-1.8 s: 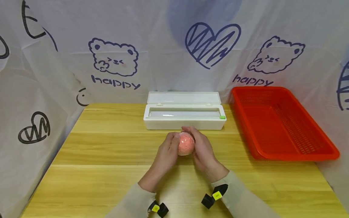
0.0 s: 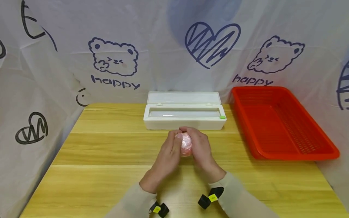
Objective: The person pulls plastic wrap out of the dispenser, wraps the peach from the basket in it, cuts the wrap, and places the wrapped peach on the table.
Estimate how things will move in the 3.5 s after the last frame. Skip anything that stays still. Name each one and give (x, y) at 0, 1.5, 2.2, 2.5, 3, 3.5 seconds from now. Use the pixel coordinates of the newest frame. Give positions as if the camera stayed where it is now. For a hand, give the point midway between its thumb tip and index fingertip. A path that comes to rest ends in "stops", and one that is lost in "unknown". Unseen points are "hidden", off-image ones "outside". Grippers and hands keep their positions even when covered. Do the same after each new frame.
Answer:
left hand: (181, 133) (180, 137) (178, 140) (178, 143) stops
right hand: (183, 127) (186, 134) (184, 140) (184, 143) (183, 145) (182, 145)

